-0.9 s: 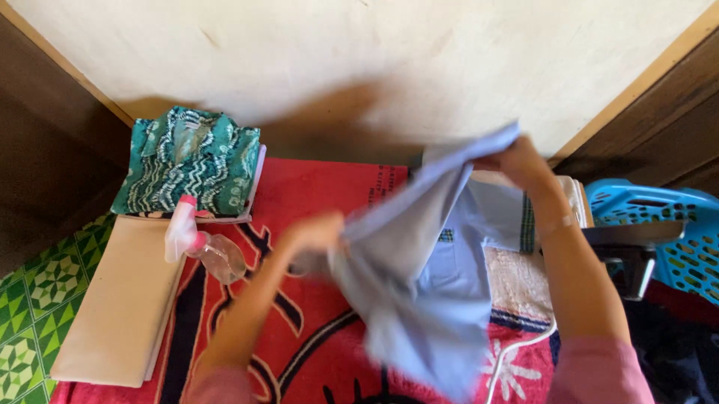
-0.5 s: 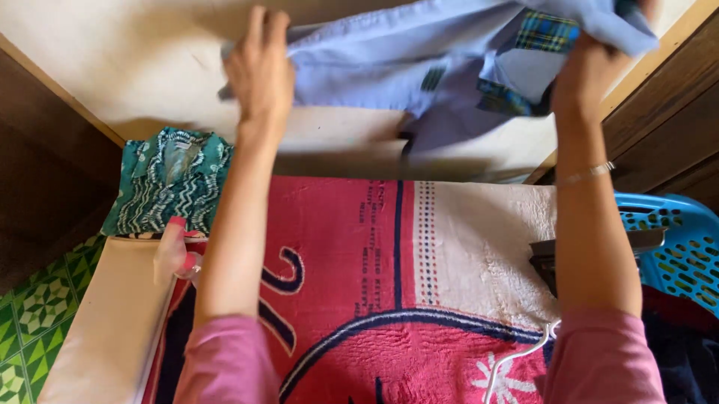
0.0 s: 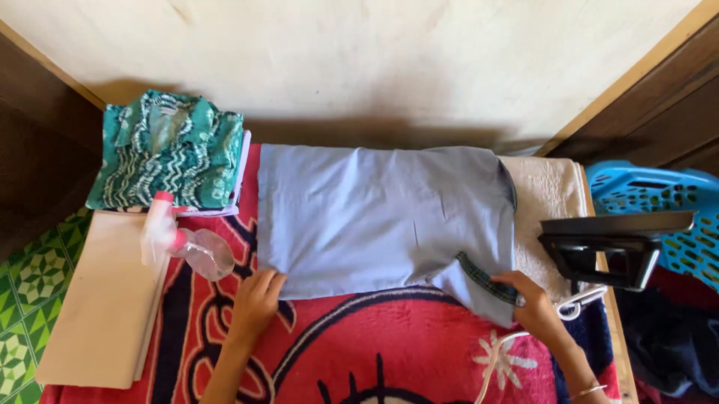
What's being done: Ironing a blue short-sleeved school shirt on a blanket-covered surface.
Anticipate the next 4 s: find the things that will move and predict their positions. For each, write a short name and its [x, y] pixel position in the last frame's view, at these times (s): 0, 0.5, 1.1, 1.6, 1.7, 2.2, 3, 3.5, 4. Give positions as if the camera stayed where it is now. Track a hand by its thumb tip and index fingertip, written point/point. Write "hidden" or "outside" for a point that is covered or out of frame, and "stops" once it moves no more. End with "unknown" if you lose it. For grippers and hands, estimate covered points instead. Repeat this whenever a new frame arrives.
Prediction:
black iron with white cord: [607, 245] [607, 245] [607, 245] [607, 245] [607, 245] [607, 245] [607, 245] [607, 245] [566, 191]
left hand: [274, 285]/[279, 275] [268, 303]/[272, 295] [270, 302]/[274, 295] [278, 298]/[277, 293] [277, 299]/[278, 294] [276, 205]/[286, 195] [269, 270]/[273, 266] [348, 301]/[357, 290] [435, 321]/[449, 315]
right hand: [513, 306]/[496, 278] [517, 349]/[511, 346] [473, 336]/[470, 333] [492, 329]/[489, 316] [493, 331]/[487, 316] [534, 233]/[516, 226] [513, 307]/[504, 302] [582, 279]/[582, 272] [576, 149]/[567, 158]

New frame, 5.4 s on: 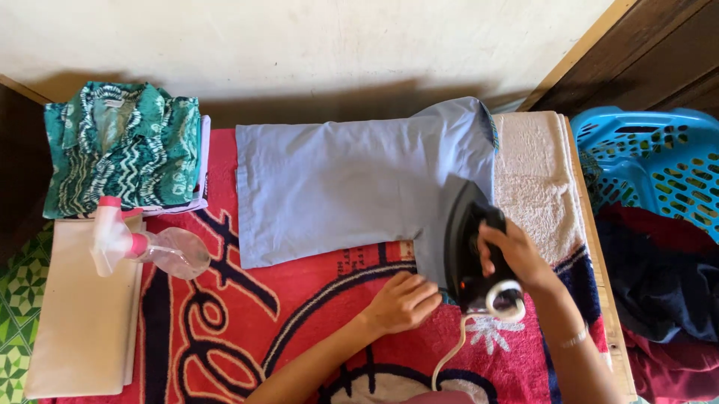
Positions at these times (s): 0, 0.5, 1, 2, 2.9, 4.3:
black iron with white cord: [476, 249] [472, 221] [465, 192] [442, 195] [447, 199] [470, 211]
left hand: [432, 308]/[435, 301] [431, 308]/[432, 299] [434, 307]/[430, 295] [410, 273]/[411, 268] [403, 265]/[403, 261] [247, 191]/[238, 207]
right hand: [482, 229]/[486, 241] [476, 197]/[480, 214] [472, 163]/[476, 185] [444, 163]/[444, 181] [444, 168]/[448, 181] [467, 201]/[479, 196]

